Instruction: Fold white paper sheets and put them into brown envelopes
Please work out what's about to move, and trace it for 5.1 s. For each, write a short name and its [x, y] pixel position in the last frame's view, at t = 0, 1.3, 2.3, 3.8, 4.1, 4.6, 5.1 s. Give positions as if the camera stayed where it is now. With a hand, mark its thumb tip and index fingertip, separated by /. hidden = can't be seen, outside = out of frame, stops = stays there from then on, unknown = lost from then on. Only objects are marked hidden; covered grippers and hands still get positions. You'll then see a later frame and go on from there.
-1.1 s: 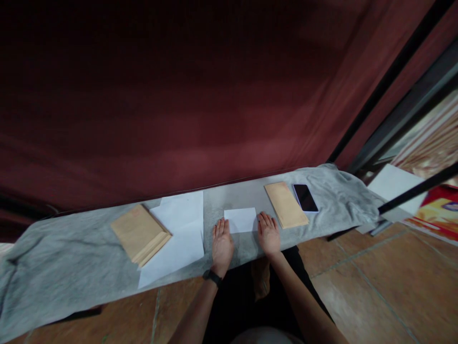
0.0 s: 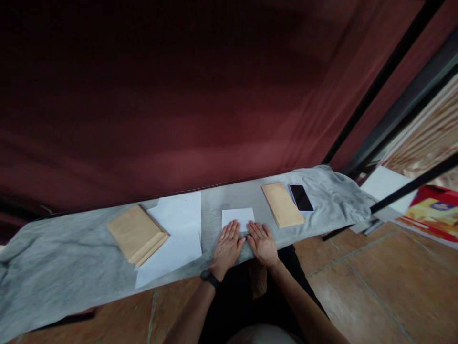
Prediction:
left hand: [243, 240]/[240, 225] [242, 236]/[237, 222] [239, 228]/[234, 215] [243, 230]/[242, 217] [243, 231]/[243, 217] [242, 229]/[238, 215] [236, 224]/[228, 213]
right hand: [250, 238]/[247, 226] [252, 236]/[253, 224] [249, 229]/[249, 219] [249, 226]/[251, 214] stops

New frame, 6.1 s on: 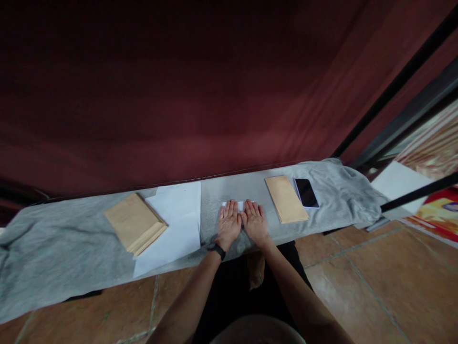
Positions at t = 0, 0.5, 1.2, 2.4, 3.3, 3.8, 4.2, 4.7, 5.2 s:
left hand: [238, 216]/[236, 204] [236, 214]/[231, 203] [241, 215]/[228, 203] [244, 235]/[246, 221] [247, 240]/[246, 224] [245, 238]/[237, 220] [238, 237]/[226, 222] [241, 229]/[240, 213] [237, 220]/[234, 207]
right hand: [243, 214]/[244, 204] [245, 213]/[250, 202] [252, 214]/[254, 203] [252, 222]/[249, 211] [250, 232]/[251, 219] [252, 233]/[254, 219] [254, 234]/[256, 220] [248, 227]/[248, 215] [244, 221]/[246, 209]

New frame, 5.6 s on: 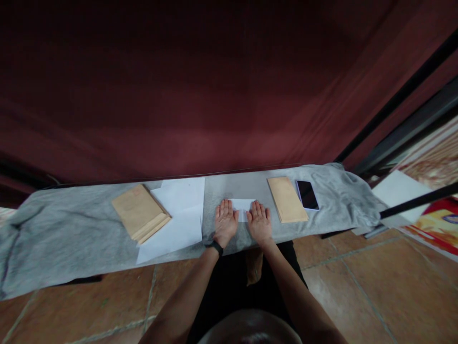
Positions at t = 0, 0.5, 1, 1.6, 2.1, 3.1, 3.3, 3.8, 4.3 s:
left hand: [236, 213]/[230, 202] [241, 212]/[237, 202] [247, 212]/[245, 202] [241, 211]/[236, 200] [239, 212]/[229, 200] [236, 216]/[228, 204] [236, 216]/[228, 205] [229, 216]/[223, 207] [226, 216]/[225, 211]
right hand: [249, 214]/[253, 204] [251, 214]/[254, 203] [252, 214]/[254, 203] [249, 211]/[251, 201] [251, 211]/[256, 201] [258, 218]/[257, 206] [250, 228]/[248, 216] [253, 231]/[254, 218] [254, 231]/[254, 218]

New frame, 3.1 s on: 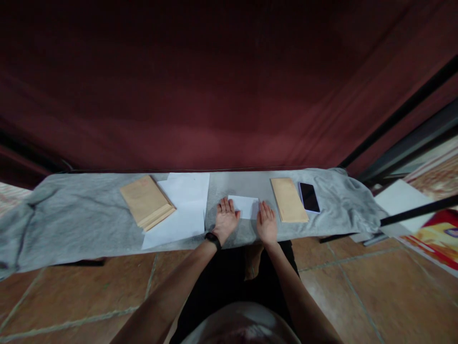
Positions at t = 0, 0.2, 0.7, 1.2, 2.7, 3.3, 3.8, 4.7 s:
left hand: [238, 212]/[230, 200] [238, 212]/[230, 201] [231, 212]/[226, 202] [228, 211]/[227, 206] [232, 217]/[228, 198] [246, 221]/[248, 211] [254, 232]/[257, 218] [255, 231]/[258, 216]
right hand: [260, 215]/[259, 204] [251, 224]/[249, 213] [254, 227]/[255, 215] [255, 227]/[255, 215] [263, 216]/[263, 214] [260, 220]/[258, 214] [252, 216]/[249, 211] [250, 217]/[250, 208]

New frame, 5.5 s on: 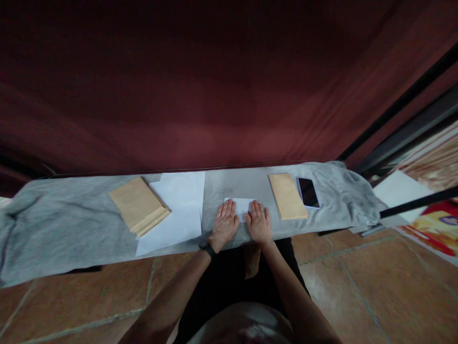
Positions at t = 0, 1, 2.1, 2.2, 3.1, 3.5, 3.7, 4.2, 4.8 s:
folded white paper: [241, 209] [240, 209] [240, 209] [240, 209] [242, 210] [241, 210] [240, 211] [239, 211] [260, 205]
left hand: [235, 218]/[235, 204] [245, 213]/[242, 200] [240, 216]/[236, 202] [240, 216]/[236, 202] [241, 216]/[235, 202] [235, 216]/[228, 203] [228, 215]/[226, 202] [227, 212]/[225, 202] [238, 210]/[235, 201]
right hand: [247, 216]/[251, 204] [249, 215]/[252, 204] [245, 212]/[248, 201] [245, 212]/[249, 201] [251, 215]/[256, 203] [255, 216]/[258, 205] [255, 216]/[258, 205] [256, 217]/[258, 206] [263, 210]/[253, 206]

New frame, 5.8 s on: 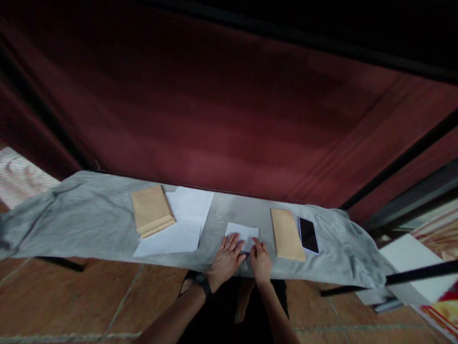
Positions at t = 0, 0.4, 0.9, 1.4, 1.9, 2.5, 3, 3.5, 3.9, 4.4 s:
brown envelope: [152, 208] [152, 208] [152, 208] [152, 208] [152, 208] [152, 208] [157, 212] [164, 216] [169, 220] [220, 240]
left hand: [243, 256]/[244, 242] [246, 268]/[249, 252] [245, 269]/[249, 254] [245, 271]/[249, 254] [247, 253]/[248, 239] [235, 240]/[232, 228] unknown
right hand: [255, 248]/[253, 240] [255, 249]/[253, 241] [255, 249]/[252, 242] [255, 250]/[252, 242] [255, 249]/[252, 242] [255, 249]/[252, 241] [255, 250]/[253, 242] [255, 250]/[253, 242] [251, 249]/[251, 240] [243, 257]/[238, 254]

